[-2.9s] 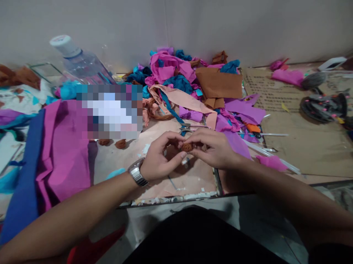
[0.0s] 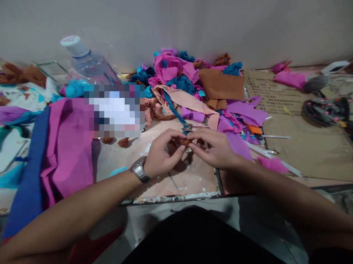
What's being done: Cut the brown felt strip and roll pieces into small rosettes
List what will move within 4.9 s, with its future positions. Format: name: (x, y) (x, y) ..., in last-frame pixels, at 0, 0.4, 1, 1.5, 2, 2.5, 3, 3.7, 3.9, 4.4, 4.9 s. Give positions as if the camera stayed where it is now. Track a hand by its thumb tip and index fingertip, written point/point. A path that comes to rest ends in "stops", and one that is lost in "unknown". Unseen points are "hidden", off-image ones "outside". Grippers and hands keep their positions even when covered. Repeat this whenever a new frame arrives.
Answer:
small brown felt rosette: (186, 142) (185, 140) (167, 148) (132, 144) (110, 144) hidden hidden (107, 150) stops
brown felt strip: (222, 85) (222, 85) (222, 85) (222, 85) (222, 85) (222, 85) (222, 85) (234, 85) (213, 82) outside (192, 157)
left hand: (185, 149)/(185, 138) (185, 149)/(187, 137) (195, 197)/(192, 189) (195, 213)/(189, 202) (192, 210)/(190, 202) (193, 210)/(186, 201) (193, 209)/(187, 202) (193, 205)/(191, 196) (193, 203)/(190, 194) (189, 159)/(194, 149) (180, 137)/(190, 134)
right hand: (191, 146)/(187, 140) (190, 143)/(186, 137) (170, 150)/(163, 147) (130, 149)/(125, 145) (114, 143)/(114, 143) (107, 145)/(104, 144) (106, 152)/(102, 153) (195, 93)/(193, 91) (207, 84)/(212, 72) outside (195, 164)/(191, 149)

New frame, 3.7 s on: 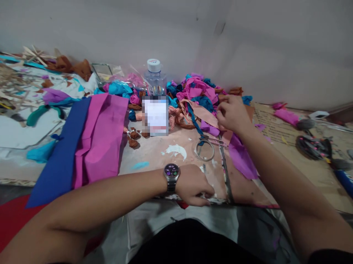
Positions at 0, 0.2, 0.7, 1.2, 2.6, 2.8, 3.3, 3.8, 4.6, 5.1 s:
brown felt strip: (247, 112) (228, 106) (287, 62) (207, 165) (204, 169) (205, 169) (206, 153) (204, 146) (208, 151) (204, 138)
left hand: (209, 206)/(206, 199) (210, 204)/(205, 196) (216, 162)/(216, 156) (210, 143)/(212, 143) (211, 149)/(209, 146) (210, 147)/(209, 146) (206, 144)/(204, 138) (195, 129)/(194, 127) (200, 141)/(201, 128) (192, 129)/(188, 113)
right hand: (218, 112)/(216, 109) (226, 107)/(231, 99) (297, 66)/(283, 67) (220, 167)/(213, 155) (216, 148)/(211, 148) (217, 149)/(213, 149) (236, 154)/(235, 153) (229, 134)/(226, 131) (231, 133)/(228, 128) (227, 136)/(224, 135)

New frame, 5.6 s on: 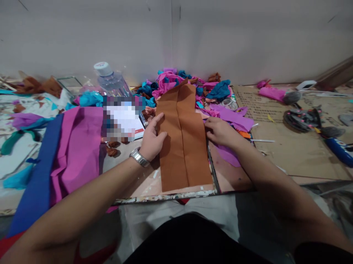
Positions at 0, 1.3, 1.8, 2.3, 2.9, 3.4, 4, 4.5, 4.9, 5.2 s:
brown felt strip: (182, 139) (186, 140) (186, 140) (186, 140) (186, 140) (187, 140) (192, 139) stops
pink thread snips: hidden (216, 113) (220, 118) (256, 186) (225, 199) (227, 203) (244, 205) (223, 241) (215, 234) (215, 232)
left hand: (166, 134)/(164, 114) (174, 134)/(170, 117) (175, 135)/(172, 118) (184, 188)/(183, 164) (182, 205)/(175, 181) (186, 206)/(176, 180) (185, 197)/(194, 190) (196, 202)/(204, 198) (196, 203)/(204, 200) (197, 206)/(204, 202)

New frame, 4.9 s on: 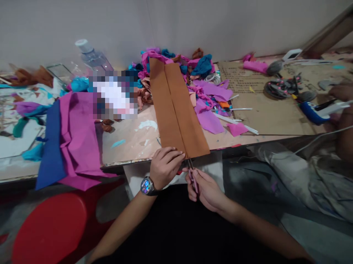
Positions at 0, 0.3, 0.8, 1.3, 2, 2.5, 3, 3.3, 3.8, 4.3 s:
pink thread snips: (193, 177) (193, 175) (193, 174) (192, 173) (192, 173) (192, 173) (192, 173) (192, 173) (192, 174) (216, 178)
left hand: (180, 160)/(185, 156) (181, 162)/(185, 157) (182, 164)/(187, 159) (181, 164)/(187, 159) (181, 164)/(187, 160) (181, 165)/(187, 160) (181, 165)/(187, 160) (181, 165)/(187, 160) (177, 161)/(182, 154) (171, 162)/(176, 156)
right hand: (193, 169)/(186, 173) (192, 166)/(185, 171) (191, 165)/(187, 171) (191, 165)/(185, 171) (190, 166)/(186, 171) (190, 166)/(186, 171) (189, 166)/(186, 172) (188, 166)/(187, 172) (190, 167)/(185, 172) (197, 174)/(198, 163)

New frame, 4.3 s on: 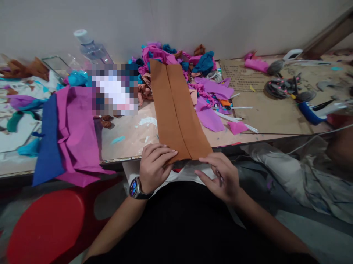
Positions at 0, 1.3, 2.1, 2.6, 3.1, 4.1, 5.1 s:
brown felt strip: (176, 113) (179, 131) (173, 130) (211, 2) (180, 80) (165, 114) (172, 113)
pink thread snips: (217, 175) (223, 130) (191, 130) (181, 36) outside (186, 85) (208, 107)
left hand: (172, 160)/(177, 153) (169, 146)/(168, 145) (170, 151)/(169, 145) (175, 138)/(175, 135) (162, 161)/(165, 161) (156, 163)/(161, 159) (166, 163)/(168, 154)
right hand: (198, 171)/(200, 160) (204, 140)/(211, 138) (180, 142)/(189, 142) unknown

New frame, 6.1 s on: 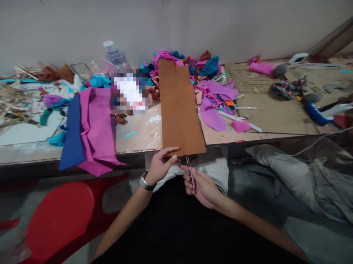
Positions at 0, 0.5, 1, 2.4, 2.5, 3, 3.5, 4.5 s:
left hand: (177, 156)/(178, 149) (175, 158)/(177, 152) (179, 164)/(179, 153) (185, 172)/(186, 157) stops

